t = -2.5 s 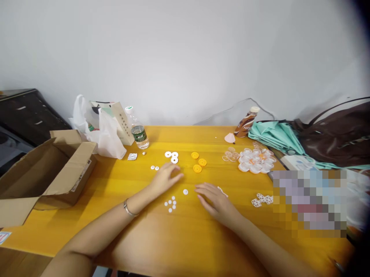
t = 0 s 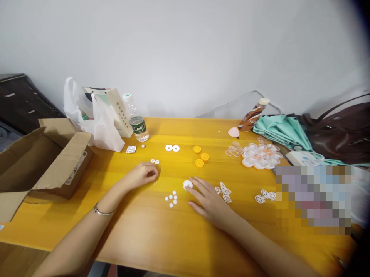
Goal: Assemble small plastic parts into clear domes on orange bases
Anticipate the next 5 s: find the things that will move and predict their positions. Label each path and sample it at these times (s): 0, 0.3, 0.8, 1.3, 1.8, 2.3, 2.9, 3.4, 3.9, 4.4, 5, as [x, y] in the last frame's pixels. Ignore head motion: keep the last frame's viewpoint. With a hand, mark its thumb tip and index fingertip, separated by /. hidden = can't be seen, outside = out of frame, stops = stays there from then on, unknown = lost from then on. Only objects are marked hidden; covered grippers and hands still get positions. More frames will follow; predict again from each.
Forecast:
left hand: [158, 175]/[158, 177] [180, 181]/[181, 181] [188, 186]/[190, 186] [185, 190]/[191, 187] [182, 192]/[188, 185] [181, 190]/[186, 185] [183, 186]/[184, 184] [183, 185]/[187, 182] stops
right hand: [193, 201]/[186, 188] [192, 201]/[186, 188] [192, 201]/[186, 189] [192, 201]/[186, 189] [193, 202]/[185, 186] [197, 198]/[189, 188] [197, 196]/[187, 185] [196, 196]/[188, 185] [196, 196]/[189, 179] [196, 196]/[187, 180] [195, 194]/[186, 182]

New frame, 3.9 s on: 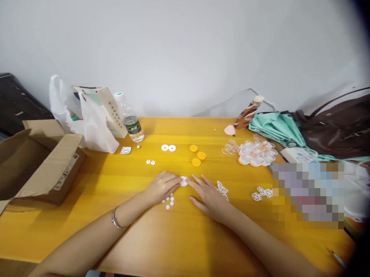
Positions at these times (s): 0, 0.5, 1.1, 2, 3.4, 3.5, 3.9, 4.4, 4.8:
tiny white gear: hidden hidden hidden hidden [172, 193] [172, 193] [175, 194] [178, 195] [179, 194]
left hand: [179, 185]/[184, 182] [178, 184]/[183, 182] [178, 185]/[183, 183] [179, 189]/[185, 183] [172, 189]/[175, 192] [172, 189]/[175, 192] [172, 189]/[173, 193] [176, 201]/[178, 195] [180, 195]/[180, 196]
right hand: [192, 196]/[185, 180] [192, 196]/[183, 180] [192, 195]/[182, 182] [192, 193]/[184, 182] [196, 184]/[191, 170] [209, 171]/[206, 161] [218, 186]/[218, 182] [225, 176]/[224, 174] [200, 188]/[195, 180]

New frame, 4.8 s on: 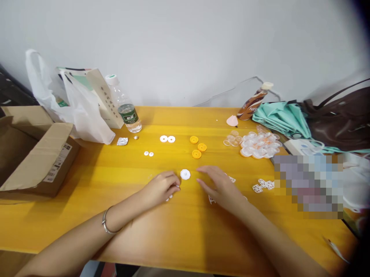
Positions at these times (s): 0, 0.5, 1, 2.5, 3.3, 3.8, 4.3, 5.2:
tiny white gear: hidden hidden hidden hidden hidden [185, 187] [191, 178] hidden
left hand: [179, 187]/[179, 188] [176, 184]/[178, 185] [179, 183]/[182, 182] [175, 182]/[179, 180] [172, 188]/[173, 190] [181, 189]/[186, 188] [188, 188]/[185, 176] [184, 185]/[189, 169]
right hand: [200, 180]/[196, 172] [187, 182]/[185, 169] [183, 186]/[182, 177] [183, 186]/[183, 179] [184, 187]/[186, 169] [187, 191]/[182, 187] [196, 179]/[192, 179] [191, 186]/[186, 187]

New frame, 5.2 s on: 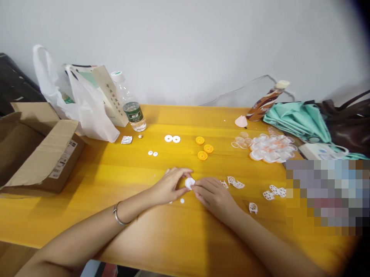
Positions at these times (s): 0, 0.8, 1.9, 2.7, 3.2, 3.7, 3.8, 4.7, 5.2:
large white plastic disc: [190, 183] [193, 183] [212, 167] [206, 174] [205, 177] [204, 180] [205, 181] hidden hidden
orange round base: [202, 155] [202, 155] [202, 155] [193, 169] [197, 175] [197, 178] [198, 180] [197, 184] [196, 185]
left hand: [189, 188]/[194, 172] [190, 188]/[197, 174] [199, 167]/[200, 155] [191, 171]/[196, 161] [197, 183]/[197, 168] [197, 186]/[200, 170] [198, 188]/[201, 172] [198, 191]/[202, 176] [197, 193]/[203, 179]
right hand: [196, 190]/[191, 190] [199, 187]/[201, 174] [211, 172]/[214, 161] [206, 181]/[208, 168] [203, 185]/[203, 170] [202, 188]/[199, 173] [201, 188]/[199, 174] [200, 191]/[198, 175] [199, 192]/[196, 179]

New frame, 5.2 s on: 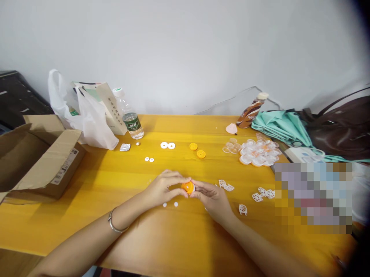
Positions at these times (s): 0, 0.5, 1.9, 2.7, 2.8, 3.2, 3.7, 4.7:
orange round base: [188, 187] [188, 187] [178, 174] [178, 175] [178, 175] [177, 176] [177, 175] hidden
white perforated plastic frame: [257, 197] [257, 197] [257, 197] [234, 197] [233, 198] [233, 198] [233, 198] hidden
white perforated plastic frame: [262, 191] [262, 191] [262, 192] [231, 189] [230, 187] [231, 183] [216, 168] [179, 172]
left hand: [188, 194]/[193, 181] [186, 193]/[194, 180] [178, 178]/[182, 168] [179, 179]/[184, 169] [179, 179]/[183, 169] [178, 180]/[183, 169] [181, 180]/[183, 165] [179, 177]/[179, 174]
right hand: [190, 193]/[187, 181] [190, 193]/[188, 181] [244, 169]/[245, 170] [237, 191]/[234, 186] [232, 189]/[230, 185] [230, 178]/[231, 176] [214, 168]/[217, 167] [200, 195]/[203, 190]

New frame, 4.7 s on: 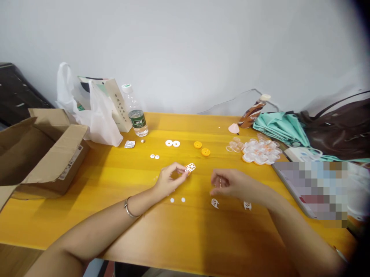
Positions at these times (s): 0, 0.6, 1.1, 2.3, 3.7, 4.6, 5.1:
left hand: [187, 173]/[187, 171] [186, 175]/[187, 173] [184, 171]/[184, 169] [189, 175]/[189, 174] [191, 178]/[193, 171] [188, 176]/[192, 167] [187, 174]/[193, 165]
right hand: [209, 190]/[211, 186] [198, 172]/[195, 168] [195, 168]/[196, 164] [194, 170]/[193, 167] [193, 172]/[194, 169] [195, 170]/[195, 167] [196, 169]/[195, 167]

